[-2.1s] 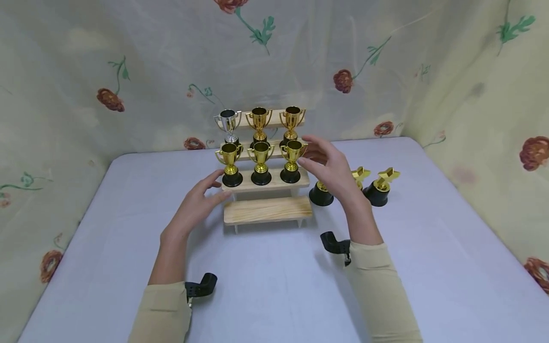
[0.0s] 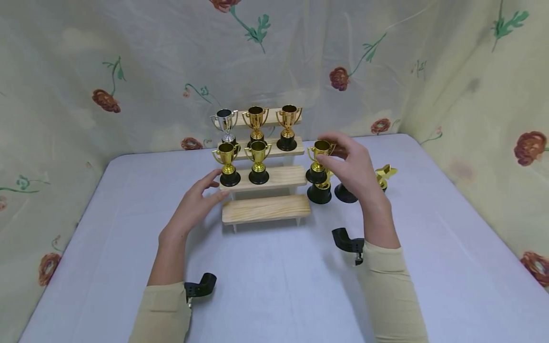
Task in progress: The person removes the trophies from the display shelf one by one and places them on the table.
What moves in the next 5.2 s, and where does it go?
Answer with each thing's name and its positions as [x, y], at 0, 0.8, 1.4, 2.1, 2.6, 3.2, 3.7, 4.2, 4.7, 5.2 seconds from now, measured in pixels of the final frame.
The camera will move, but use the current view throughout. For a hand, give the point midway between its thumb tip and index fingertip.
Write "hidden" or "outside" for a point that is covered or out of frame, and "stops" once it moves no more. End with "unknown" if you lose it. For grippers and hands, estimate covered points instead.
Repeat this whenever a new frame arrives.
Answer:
yellow-gold cup trophy: [319, 162] [345, 166] [368, 174] [388, 199] stops
right hand: [326, 149] [350, 151] [372, 162] [389, 186] [393, 190] [391, 173] [364, 167] [343, 165] [330, 165] [313, 159]

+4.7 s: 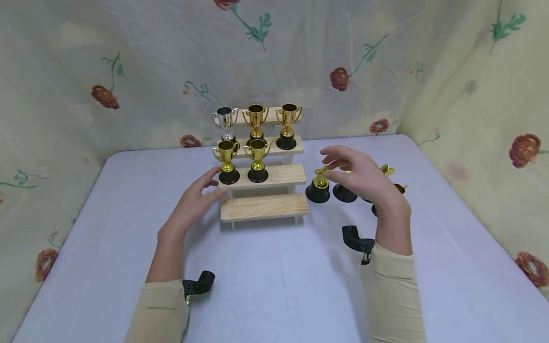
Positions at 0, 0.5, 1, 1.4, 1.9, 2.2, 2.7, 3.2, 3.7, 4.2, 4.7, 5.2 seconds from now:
yellow-gold cup trophy: [257, 160] [257, 160] [257, 160] [257, 160] [257, 160] [258, 162] [259, 164] [274, 163] [299, 161] [321, 161] [332, 169] [348, 182]
right hand: [329, 164] [312, 158] [293, 154] [282, 152] [268, 148] [265, 151] [266, 153] [282, 151] [308, 148] [328, 147] [337, 158] [355, 173]

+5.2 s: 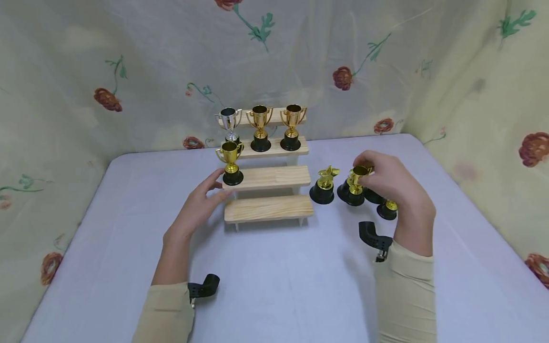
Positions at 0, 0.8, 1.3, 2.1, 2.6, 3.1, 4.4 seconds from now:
yellow-gold cup trophy: [353, 183] [366, 198] [362, 201] [359, 205] stops
right hand: [360, 173] [372, 189] [369, 190] [355, 176] [331, 174] [310, 175] [271, 163]

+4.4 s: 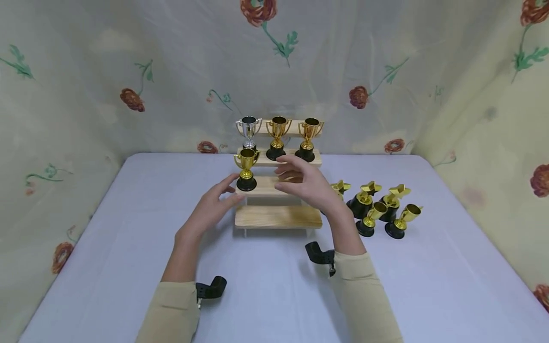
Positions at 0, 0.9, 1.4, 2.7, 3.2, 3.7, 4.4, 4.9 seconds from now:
yellow-gold cup trophy: [246, 170] [246, 170] [245, 171] [246, 172] [259, 171] [274, 174] [308, 181] [324, 182]
right hand: [285, 172] [268, 165] [259, 168] [256, 176] [268, 177] [282, 178] [315, 185] [329, 186]

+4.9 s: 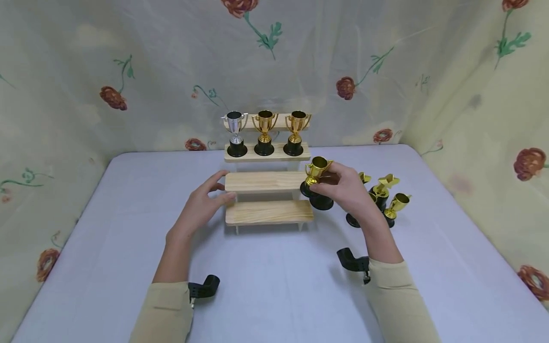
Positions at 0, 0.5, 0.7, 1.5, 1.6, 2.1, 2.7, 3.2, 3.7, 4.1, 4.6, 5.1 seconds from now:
yellow-gold cup trophy: [314, 176] [325, 179] [327, 184] [324, 198] [323, 200] [322, 202] [324, 206] stops
right hand: [319, 180] [328, 183] [331, 187] [329, 199] [329, 201] [328, 204] [331, 205] [329, 197] [334, 189] [335, 185] [326, 169] [314, 154]

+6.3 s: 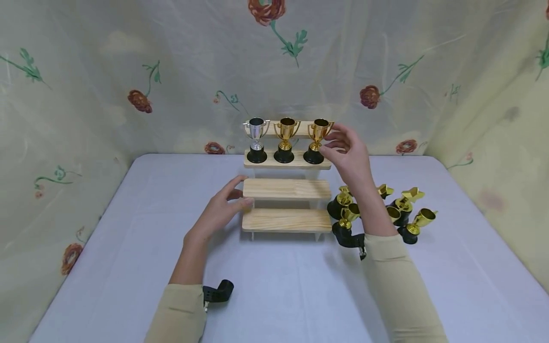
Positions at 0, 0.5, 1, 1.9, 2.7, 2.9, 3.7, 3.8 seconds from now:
bronze-gold cup trophy: [317, 141] [317, 141] [317, 143] [345, 153] [374, 181] [378, 188] [407, 215] [409, 219]
right hand: [332, 137] [327, 128] [324, 128] [354, 140] [381, 169] [386, 175] [416, 202] [418, 206]

